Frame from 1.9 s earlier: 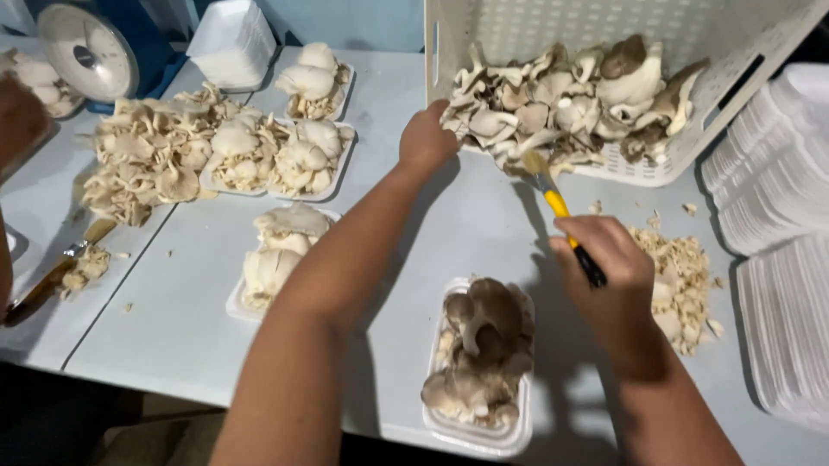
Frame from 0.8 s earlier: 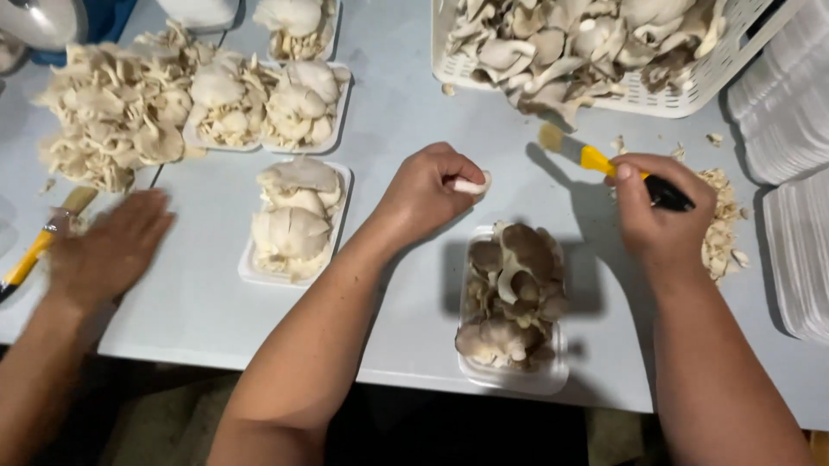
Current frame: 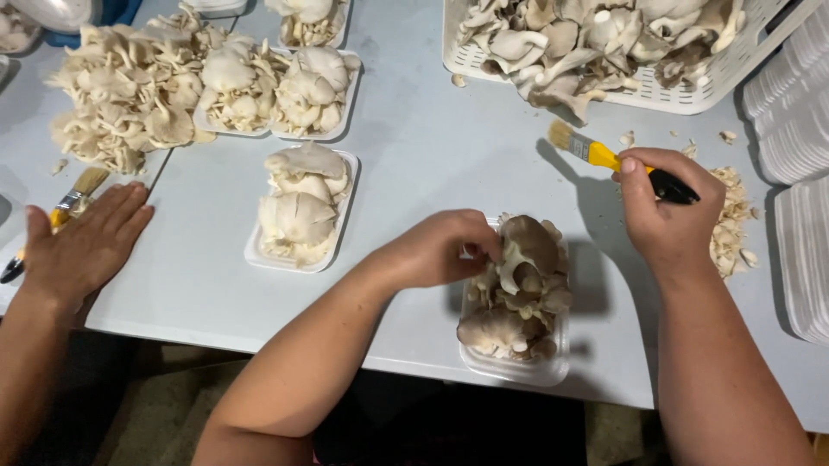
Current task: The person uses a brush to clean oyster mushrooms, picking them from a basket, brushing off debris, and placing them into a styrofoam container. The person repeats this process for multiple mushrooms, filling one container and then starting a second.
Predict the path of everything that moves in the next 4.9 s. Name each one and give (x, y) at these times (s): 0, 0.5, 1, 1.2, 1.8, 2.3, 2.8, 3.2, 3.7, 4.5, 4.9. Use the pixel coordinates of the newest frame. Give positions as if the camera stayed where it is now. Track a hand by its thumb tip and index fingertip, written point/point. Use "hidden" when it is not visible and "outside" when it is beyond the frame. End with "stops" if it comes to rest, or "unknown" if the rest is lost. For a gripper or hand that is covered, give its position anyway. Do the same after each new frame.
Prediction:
yellow and black paintbrush: (617, 160) (620, 159) (617, 160) (618, 161) (621, 162) (621, 162) (623, 160) (632, 154) (631, 152) (616, 155) (589, 165)
tiny pale oyster mushroom: (459, 80) (459, 80) (459, 80) (459, 80) (459, 80) (459, 80) (459, 80) (459, 80) (472, 105) (496, 151) (489, 151)
left hand: (479, 264)/(497, 266) (471, 273)/(486, 262) (471, 277)/(485, 290) (456, 269)/(469, 286) (467, 260)/(472, 259) (480, 255)/(492, 260) (477, 254)/(484, 245) (461, 219)/(479, 207) (455, 72)/(451, 61) (494, 154)/(492, 147) (494, 159)/(499, 139)
right hand: (627, 161)/(620, 162) (635, 157)/(627, 158) (631, 158)/(625, 159) (631, 157)/(626, 159) (635, 157)/(628, 162) (634, 158)/(627, 162) (637, 159)/(630, 161) (648, 155)/(639, 154) (634, 158)/(629, 159) (651, 157)/(630, 153) (625, 165)/(604, 162)

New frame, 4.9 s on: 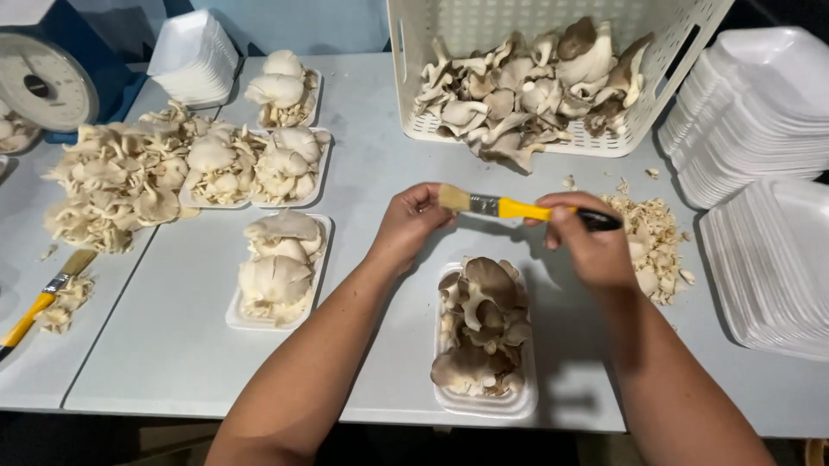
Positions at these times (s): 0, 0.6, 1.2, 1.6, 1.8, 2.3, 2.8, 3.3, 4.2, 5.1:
yellow and black paintbrush: (528, 211) (524, 216) (523, 215) (513, 214) (510, 217) (552, 200) (552, 205) (550, 203) (547, 201) (528, 206)
left hand: (452, 211)/(455, 194) (437, 205)/(438, 188) (437, 209)/(439, 191) (435, 206)/(440, 184) (440, 210)/(438, 178) (431, 213)/(444, 200) (505, 418)/(509, 417) (479, 402)/(490, 410) (457, 139)/(483, 121) (482, 91)/(484, 81)
right hand: (556, 208)/(541, 207) (545, 221)/(535, 217) (535, 225)/(528, 219) (537, 216)/(526, 211) (529, 223)/(520, 216) (571, 197)/(564, 198) (561, 202)/(555, 200) (560, 201)/(554, 199) (559, 206)/(553, 201) (528, 224)/(526, 216)

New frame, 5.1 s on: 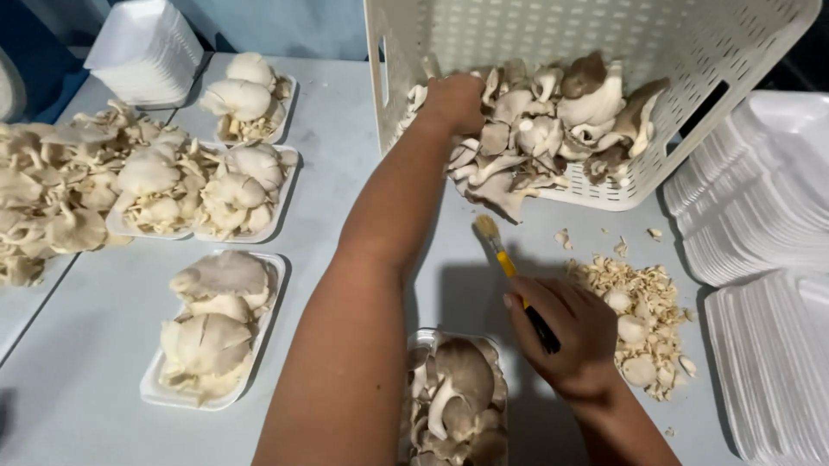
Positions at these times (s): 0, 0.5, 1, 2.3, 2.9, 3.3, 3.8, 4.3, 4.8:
yellow and black paintbrush: (513, 276) (516, 276) (530, 274) (480, 301) (490, 299) (494, 295) (462, 317) (489, 294) (505, 302)
ruffled beige oyster mushroom: hidden hidden (433, 167) (404, 270) (404, 266) (404, 270) (402, 252) (408, 255) (469, 294)
left hand: (473, 117)/(477, 105) (474, 92)/(499, 73) (427, 187)/(420, 155) (408, 272)/(418, 251) (402, 271)/(410, 244) (402, 262)/(409, 249) (388, 248)/(393, 239) (390, 253)/(391, 243) (453, 291)/(453, 282)
right hand: (511, 297)/(509, 287) (513, 295)/(512, 286) (530, 304)/(533, 286) (494, 321)/(490, 308) (498, 312)/(493, 302) (505, 309)/(501, 301) (475, 327)/(467, 316) (498, 319)/(494, 300) (487, 302)/(501, 292)

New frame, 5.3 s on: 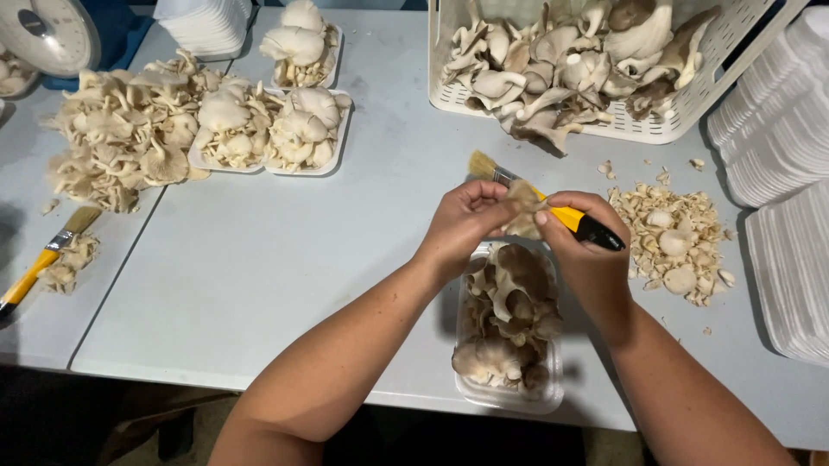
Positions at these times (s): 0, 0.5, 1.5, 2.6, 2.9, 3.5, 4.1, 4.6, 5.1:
yellow and black paintbrush: (554, 208) (540, 207) (536, 216) (530, 216) (613, 176) (603, 180) (599, 181) (616, 175) (614, 176)
ruffled beige oyster mushroom: (522, 210) (512, 218) (472, 171) (459, 160) (484, 202) (482, 269) (483, 277) (482, 273) (482, 287)
left hand: (520, 206)/(512, 197) (526, 207)/(529, 205) (474, 192)/(482, 167) (473, 178)/(472, 160) (492, 203)/(490, 205) (474, 259)/(489, 252) (488, 273)/(479, 265) (480, 271)/(490, 259) (487, 274)/(487, 263)
right hand: (537, 213)/(551, 205) (532, 215)/(543, 204) (550, 225)/(548, 215) (551, 230)/(544, 220) (623, 192)/(617, 183) (607, 191)/(604, 185) (604, 194)/(599, 186) (621, 188)/(615, 180) (618, 189)/(612, 184)

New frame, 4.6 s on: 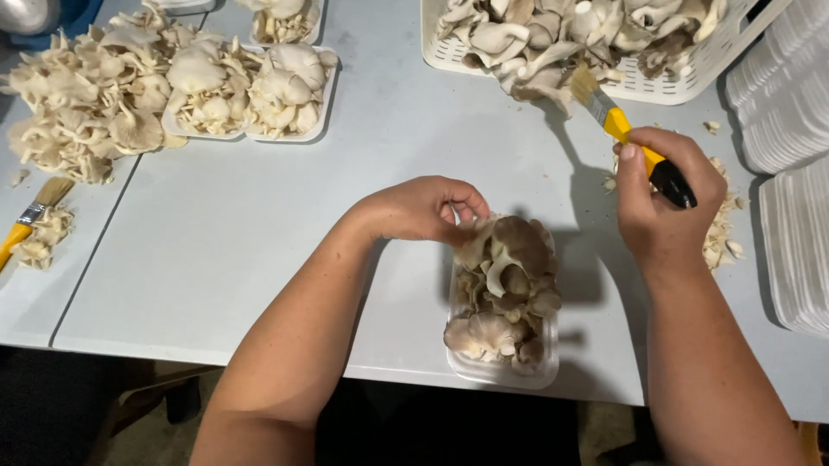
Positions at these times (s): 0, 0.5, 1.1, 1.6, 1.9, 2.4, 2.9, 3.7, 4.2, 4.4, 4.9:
yellow and black paintbrush: (627, 135) (624, 137) (630, 130) (619, 137) (637, 128) (571, 153) (595, 142) (616, 134) stops
dark-capped oyster mushroom with white stem: hidden hidden hidden hidden (493, 18) (466, 122) (456, 123) (506, 260) (523, 287) (523, 290) (529, 281)
left hand: (475, 242)/(487, 228) (483, 244)/(483, 233) (471, 181)/(463, 188) (524, 36)/(534, 29) (494, 8)/outside (452, 133)/(443, 115) (442, 122)/(430, 119) (534, 299)/(543, 235) (559, 373)/(534, 337) (512, 345)/(526, 342) (542, 357)/(534, 315)
right hand: (631, 150)/(625, 140) (628, 151)/(621, 145) (637, 150)/(629, 140) (616, 161)/(616, 149) (628, 149)/(625, 139) (579, 169)/(575, 159) (611, 155)/(602, 146) (622, 144)/(618, 135) (617, 148)/(612, 139) stops

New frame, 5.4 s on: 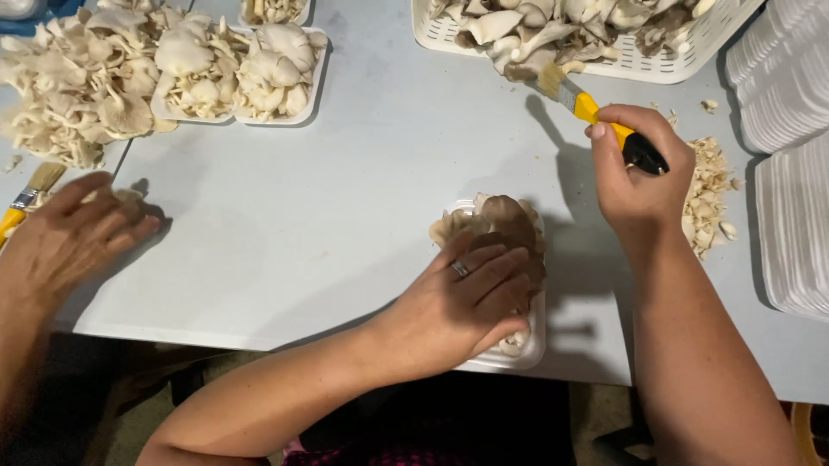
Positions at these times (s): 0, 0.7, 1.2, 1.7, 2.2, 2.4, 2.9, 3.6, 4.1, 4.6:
ruffled beige oyster mushroom: (452, 227) (457, 231) (460, 233) (460, 240) (462, 236) (467, 233) (434, 224) (472, 236) stops
left hand: (530, 321)/(528, 283) (520, 293)/(509, 299) (430, 229)/(449, 215) (446, 238)/(457, 232) (449, 224)/(437, 243) (443, 233)/(455, 241) (410, 219)/(421, 211) (457, 226)/(462, 214) (452, 201)/(457, 197) (461, 50)/(451, 25)

